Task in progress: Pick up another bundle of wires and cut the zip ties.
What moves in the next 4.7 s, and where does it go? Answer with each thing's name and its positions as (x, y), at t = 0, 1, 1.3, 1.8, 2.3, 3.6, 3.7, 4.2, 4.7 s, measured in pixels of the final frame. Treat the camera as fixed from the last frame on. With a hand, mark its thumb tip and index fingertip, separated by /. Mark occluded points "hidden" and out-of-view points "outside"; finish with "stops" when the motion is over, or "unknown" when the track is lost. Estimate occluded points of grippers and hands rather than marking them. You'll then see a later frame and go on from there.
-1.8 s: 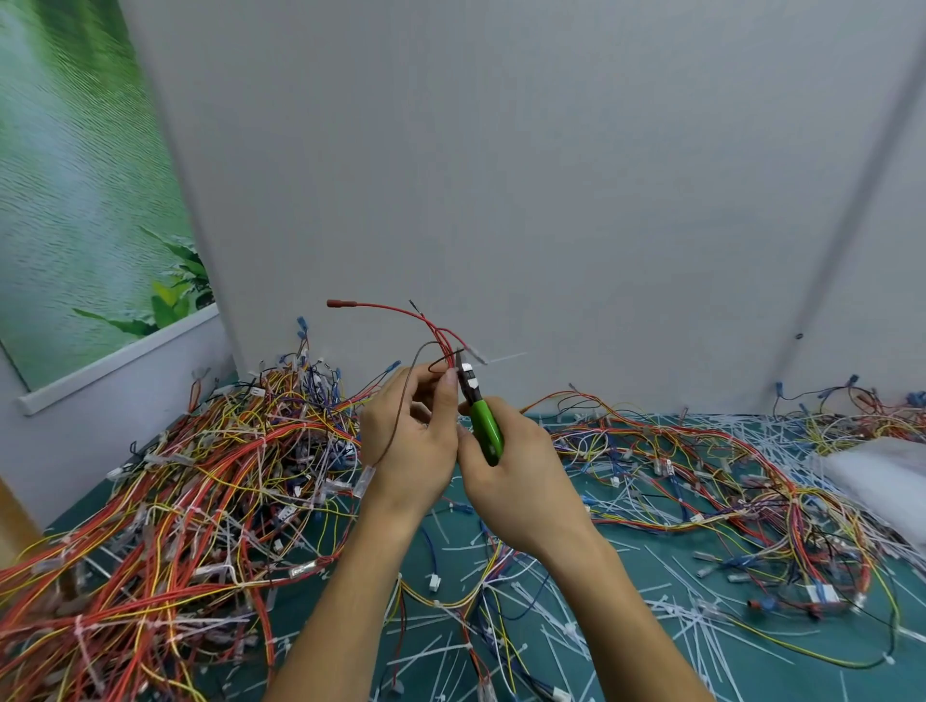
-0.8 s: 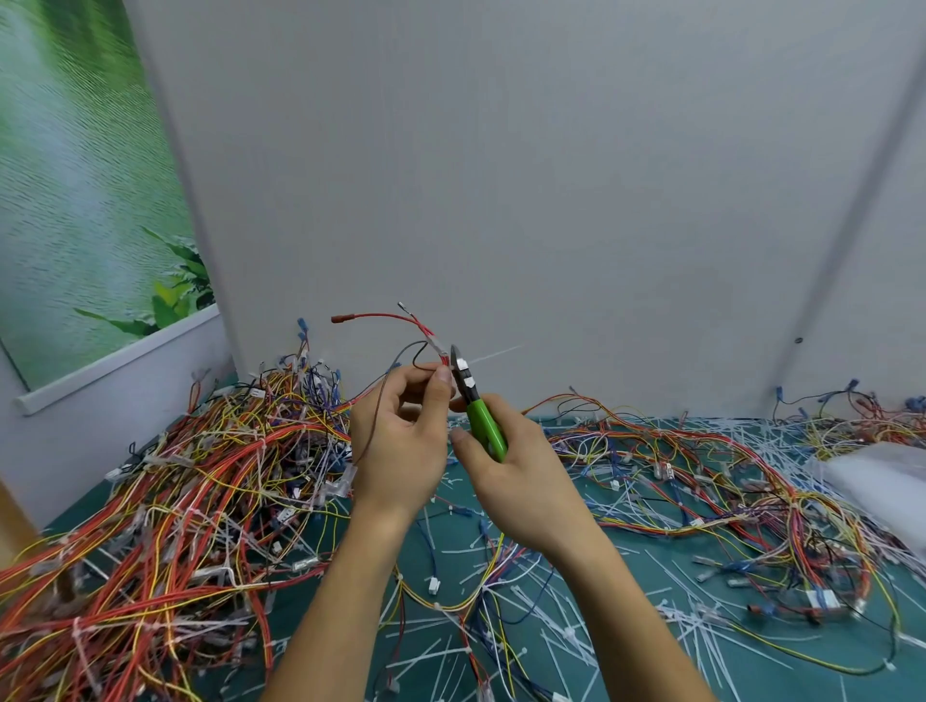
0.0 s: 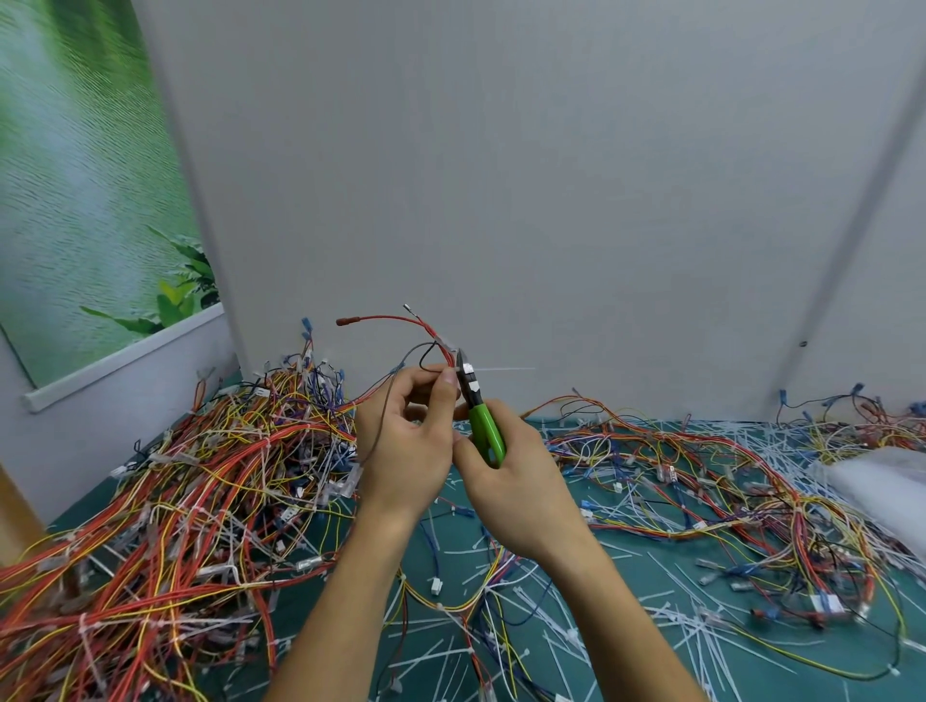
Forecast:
right hand: (451, 431)/(453, 435) (449, 428)/(454, 437) (451, 424)/(458, 429) (450, 433)/(453, 425) (454, 426)/(455, 427) (463, 426)/(467, 433) (453, 431)/(460, 432) (469, 425)/(464, 430) (465, 427)/(465, 433)

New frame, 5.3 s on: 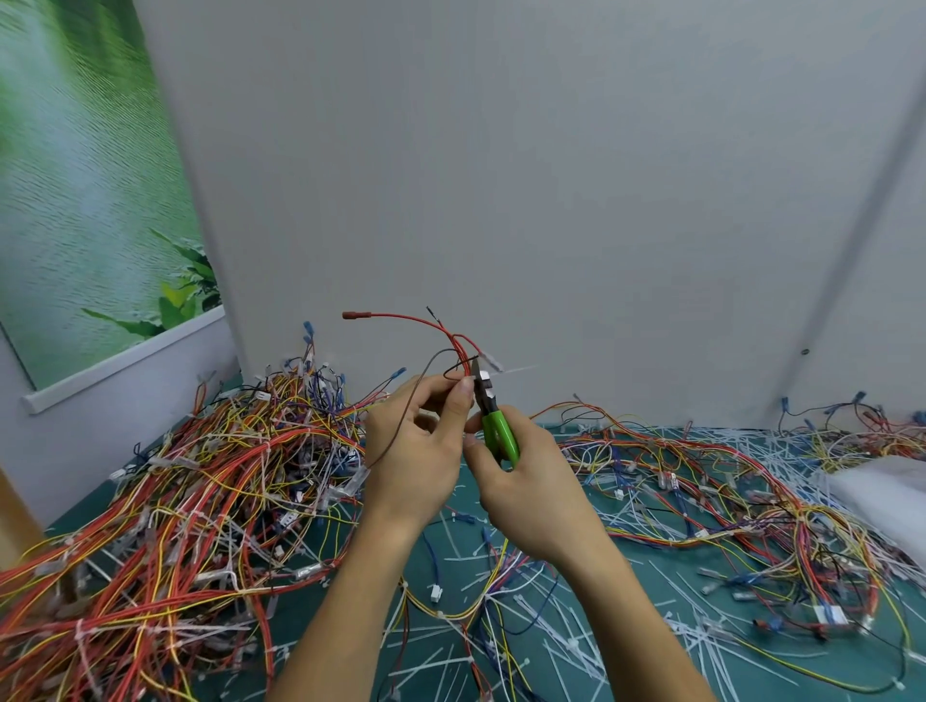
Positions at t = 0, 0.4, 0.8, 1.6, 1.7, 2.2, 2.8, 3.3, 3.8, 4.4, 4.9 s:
green-handled wire cutters: (496, 424) (492, 424) (486, 426) (494, 424) (494, 422) (493, 423) (484, 427) (642, 412) (487, 423) (556, 395) (543, 396)
red, yellow and black wire bundle: (459, 427) (456, 427) (455, 427) (456, 425) (456, 425) (457, 425) (442, 424) (429, 429) (435, 444) (493, 424) (479, 423)
left hand: (462, 383)/(469, 384) (457, 383)/(466, 383) (456, 381)/(465, 382) (460, 380)/(469, 380) (460, 379)/(469, 381) (461, 376)/(473, 377) (446, 368)/(460, 368) (433, 360)/(443, 361) (449, 372)/(446, 363) (493, 441)/(495, 434) (499, 421)/(496, 428)
right hand: (464, 433)/(466, 441) (471, 433)/(464, 438) (453, 446)/(454, 433) (463, 432)/(467, 441) (459, 433)/(466, 439) (463, 430)/(465, 441) (447, 431)/(458, 447) (611, 385)/(625, 371) (436, 459)/(428, 429) (506, 406)/(508, 386) (495, 423)/(500, 395)

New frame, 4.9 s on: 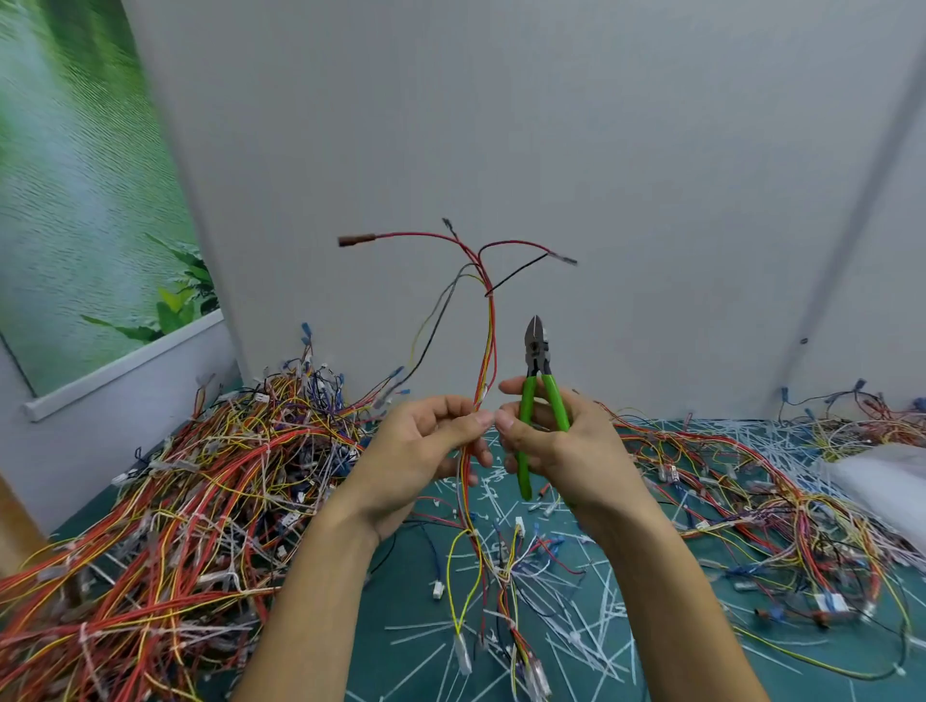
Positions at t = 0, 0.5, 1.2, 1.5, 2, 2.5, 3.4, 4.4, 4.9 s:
green-handled wire cutters: (540, 391) (551, 378) (609, 370) (590, 382) (518, 419) (510, 421) (507, 422) (508, 437) (518, 443)
red, yellow and black wire bundle: (476, 420) (469, 423) (489, 425) (451, 403) (451, 400) (452, 400) (450, 399) (463, 412) (465, 416)
left hand: (495, 417)/(493, 424) (490, 405)/(493, 422) (494, 407)/(505, 415) (439, 376)/(451, 375) (441, 366)/(445, 365) (444, 364)/(445, 365) (442, 364)/(442, 365) (461, 381)/(466, 380) (467, 390)/(472, 391)
right hand: (492, 419)/(497, 391) (502, 413)/(511, 386) (556, 386)/(571, 370) (560, 398)/(559, 382) (504, 434)/(496, 398) (487, 426)/(485, 425) (486, 431)/(484, 424) (477, 428)/(484, 465) (478, 433)/(478, 467)

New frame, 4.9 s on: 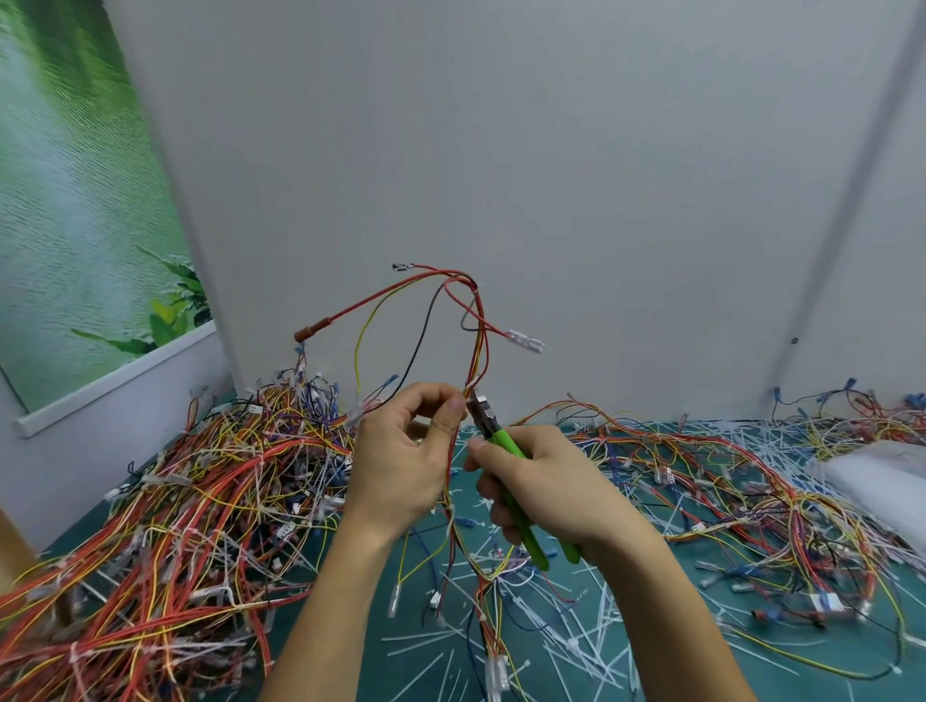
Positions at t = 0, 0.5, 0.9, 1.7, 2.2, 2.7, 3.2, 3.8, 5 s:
green-handled wire cutters: (509, 449) (507, 443) (495, 446) (508, 458) (567, 431) (510, 452) (498, 443) (512, 411) (539, 405)
red, yellow and black wire bundle: (456, 423) (459, 420) (453, 417) (451, 416) (440, 415) (433, 409) (464, 419) (456, 417) (477, 417)
left hand: (458, 397)/(463, 398) (455, 392)/(457, 391) (446, 387)/(448, 388) (440, 385)/(446, 388) (429, 386)/(438, 386) (412, 378)/(421, 380) (479, 434)/(474, 424) (465, 414)/(465, 413) (494, 423)/(495, 418)
right hand: (470, 440)/(470, 474) (470, 431)/(475, 467) (452, 435)/(466, 469) (470, 439)/(475, 478) (552, 420)/(541, 409) (496, 464)/(452, 446) (458, 478)/(452, 432) (473, 425)/(482, 397) (485, 411)/(501, 397)

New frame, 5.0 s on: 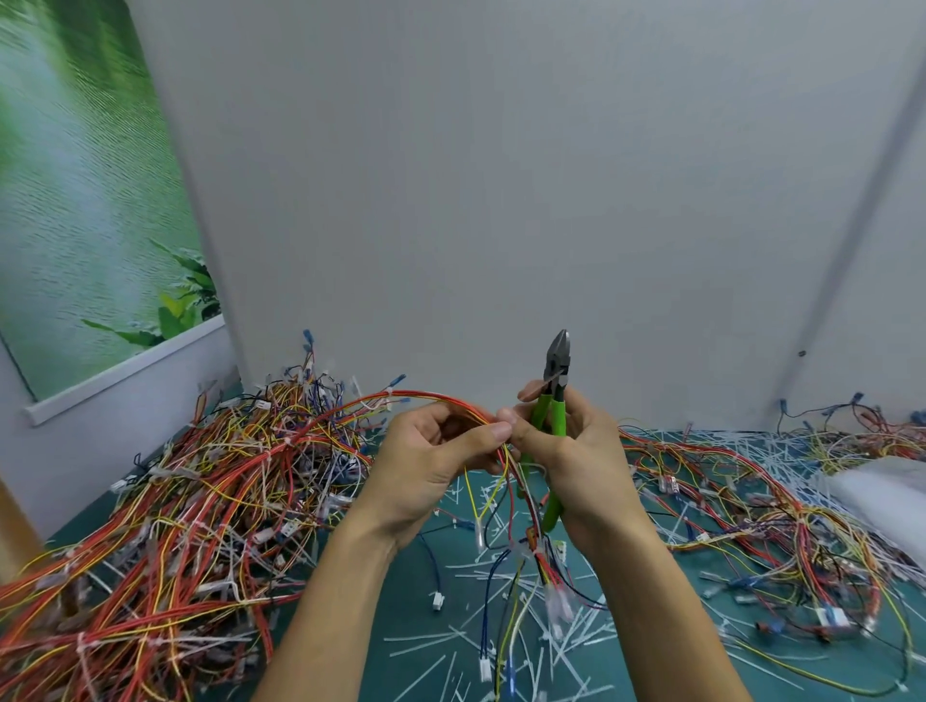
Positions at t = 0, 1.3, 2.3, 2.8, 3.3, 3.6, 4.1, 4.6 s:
green-handled wire cutters: (551, 410) (590, 406) (527, 458) (517, 463) (508, 465) (508, 455) stops
red, yellow and black wire bundle: (489, 420) (501, 403) (468, 396) (463, 398) (454, 402) (455, 398) (461, 394) (465, 393)
left hand: (506, 426)/(507, 421) (506, 417)/(508, 406) (473, 406)/(471, 399) (482, 409)/(481, 401) (472, 407)/(477, 401) (461, 401)/(479, 407) (458, 404)/(458, 398) (462, 401)/(469, 401)
right hand: (497, 414)/(514, 401) (544, 393)/(561, 381) (497, 451)/(484, 452) (478, 448)/(488, 478) (476, 476)/(461, 459) (481, 452)/(494, 478) (475, 453)/(490, 489) (476, 458)/(488, 485)

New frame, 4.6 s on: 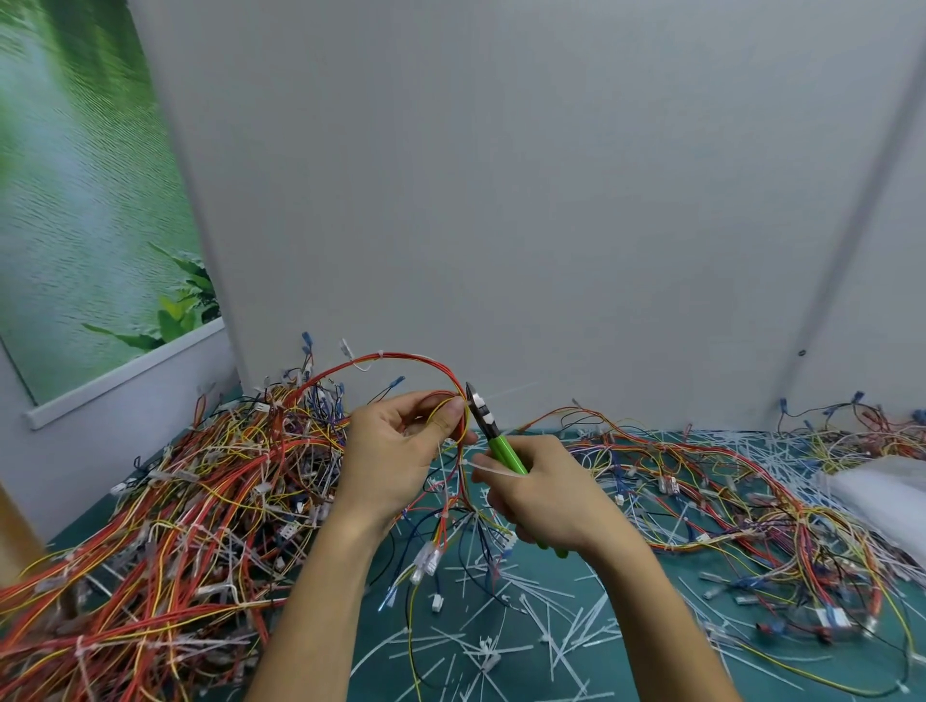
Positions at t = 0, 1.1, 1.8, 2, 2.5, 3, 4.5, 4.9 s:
right hand: (474, 459)/(486, 486) (475, 455)/(487, 490) (475, 450)/(479, 490) (472, 455)/(480, 491) (476, 449)/(478, 487) (470, 441)/(478, 485) (473, 455)/(485, 488) (478, 458)/(486, 491)

